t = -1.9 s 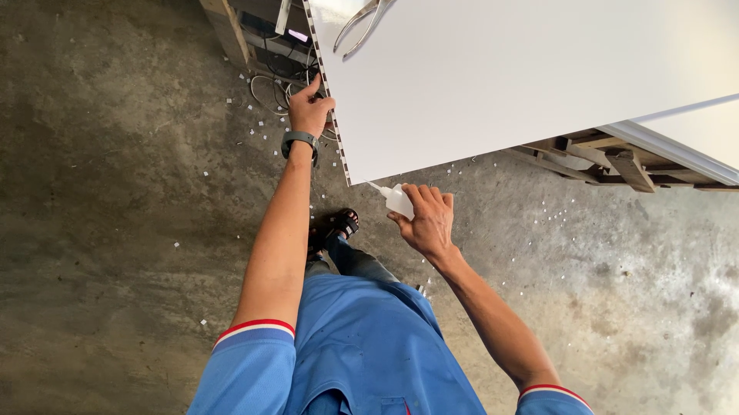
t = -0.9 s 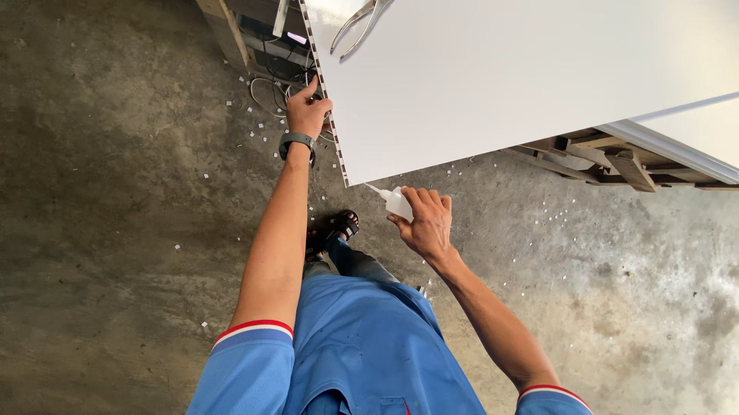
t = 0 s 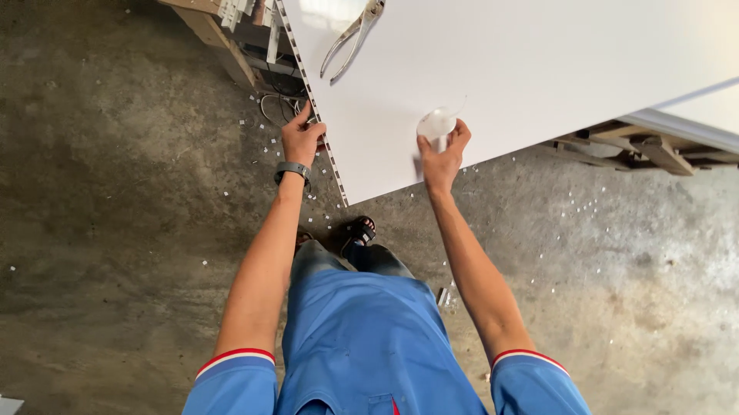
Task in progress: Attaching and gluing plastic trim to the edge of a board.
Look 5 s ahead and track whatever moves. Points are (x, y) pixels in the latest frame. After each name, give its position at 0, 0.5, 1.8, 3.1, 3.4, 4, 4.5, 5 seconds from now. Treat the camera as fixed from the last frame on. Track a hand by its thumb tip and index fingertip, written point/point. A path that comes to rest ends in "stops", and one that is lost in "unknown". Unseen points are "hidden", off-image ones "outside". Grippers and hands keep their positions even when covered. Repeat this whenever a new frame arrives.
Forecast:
notched white trim strip: (312, 104) (323, 112) (321, 109) (320, 99) (325, 98) (315, 90) (317, 82) (314, 80)
left hand: (322, 126)/(311, 98) (325, 132)/(322, 107) (338, 146)/(323, 110) (339, 146)/(324, 110) (340, 146)/(329, 114) (362, 180)/(323, 122) (331, 138)/(329, 117) (302, 80)/(306, 60)
right hand: (418, 137)/(457, 118) (351, 210)/(380, 183) (344, 221)/(369, 216) (337, 216)/(363, 204) (334, 216)/(360, 199) (346, 208)/(352, 212) (344, 181)/(375, 153) (344, 167)/(366, 146)

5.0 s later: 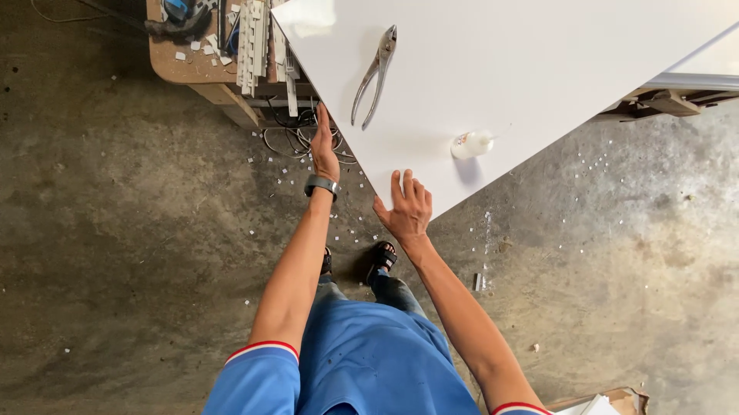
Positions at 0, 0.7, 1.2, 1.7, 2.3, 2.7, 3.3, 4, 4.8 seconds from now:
left hand: (322, 124)/(319, 102) (309, 66)/(295, 46) (294, 61)/(305, 65) (290, 57)/(303, 63) (302, 80)/(295, 53) (360, 157)/(340, 133) (395, 174)/(347, 134) (391, 174)/(351, 134) (378, 176)/(348, 139)
right hand: (379, 197)/(397, 173) (379, 192)/(398, 169) (379, 195)/(399, 167) (389, 231)/(409, 190) (391, 229)/(411, 196) (395, 220)/(415, 184) (395, 217)/(413, 173) (405, 203)/(404, 158) (414, 207)/(391, 206)

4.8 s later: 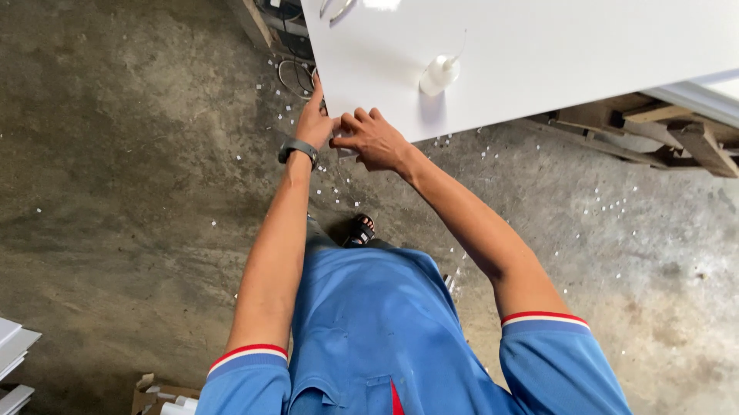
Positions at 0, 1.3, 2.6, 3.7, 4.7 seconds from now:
left hand: (338, 117)/(315, 68) (332, 70)/(304, 20) (321, 17)/outside (308, 70)/(290, 31) (311, 57)/(289, 19)
right hand: (362, 158)/(337, 147) (355, 199)/(341, 191) (363, 202)/(345, 194) (343, 205)/(325, 197) (339, 209)/(330, 199)

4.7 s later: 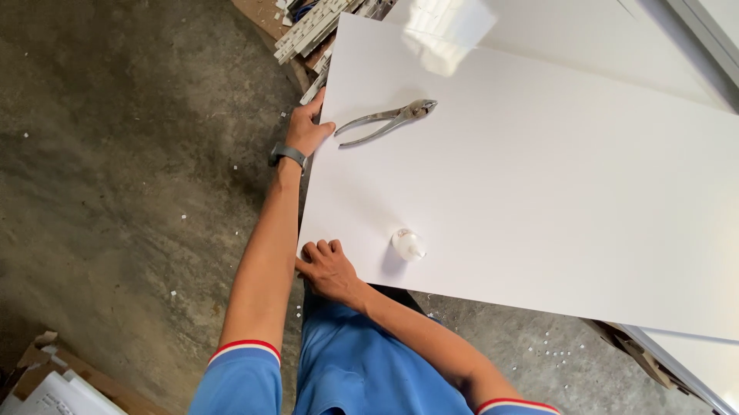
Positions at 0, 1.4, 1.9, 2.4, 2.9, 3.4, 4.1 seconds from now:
bundle of white trim strips: (312, 29) (312, 29) (312, 29) outside outside outside outside
left hand: (331, 125)/(324, 86) (365, 94)/(347, 46) (313, 41)/(313, 21) outside outside outside outside
right hand: (302, 273)/(297, 262) (308, 245)/(319, 211) (337, 60)/(375, 39) (342, 18)/(381, 3) (316, 26)/(342, 25) (310, 39)/(314, 46) (331, 13)/(330, 27)

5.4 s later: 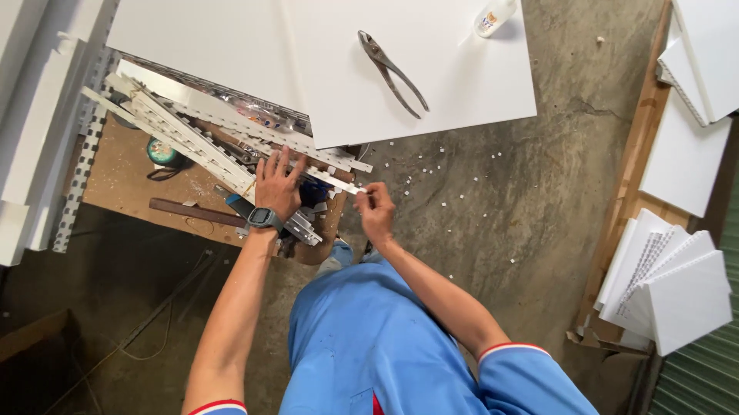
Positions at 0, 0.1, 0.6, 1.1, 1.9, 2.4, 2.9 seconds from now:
bundle of white trim strips: (202, 156) (204, 154) (230, 156) stops
notched white trim strip: (318, 174) (325, 174) (313, 188) (301, 200) (271, 190) (272, 187) (294, 177)
left hand: (289, 185)/(300, 153) (298, 177)/(309, 155) (315, 190)/(316, 167) (317, 188)/(318, 197) (330, 171)/(338, 164) (342, 167)/(334, 166) (362, 170)/(360, 142)
right hand: (359, 193)/(364, 192) (379, 186)/(380, 187) (380, 157)/(373, 158) (365, 166)/(353, 163) (366, 160)/(364, 158) (365, 164)/(365, 159) (392, 166)/(386, 160)

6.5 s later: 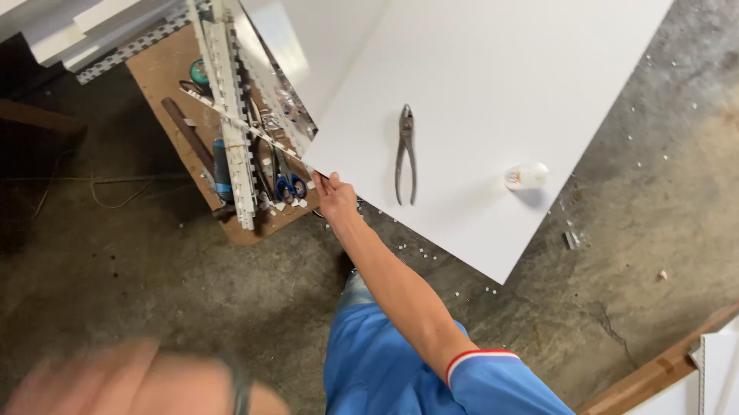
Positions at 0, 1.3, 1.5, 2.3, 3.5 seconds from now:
large white board: (485, 115) (485, 115) (485, 115) outside outside
notched white trim strip: (254, 131) (391, 88) (424, 78) (534, 23) (625, 205)
right hand: (331, 174)/(326, 174) (652, 164)/(617, 157) (671, 76)/(650, 62) outside outside

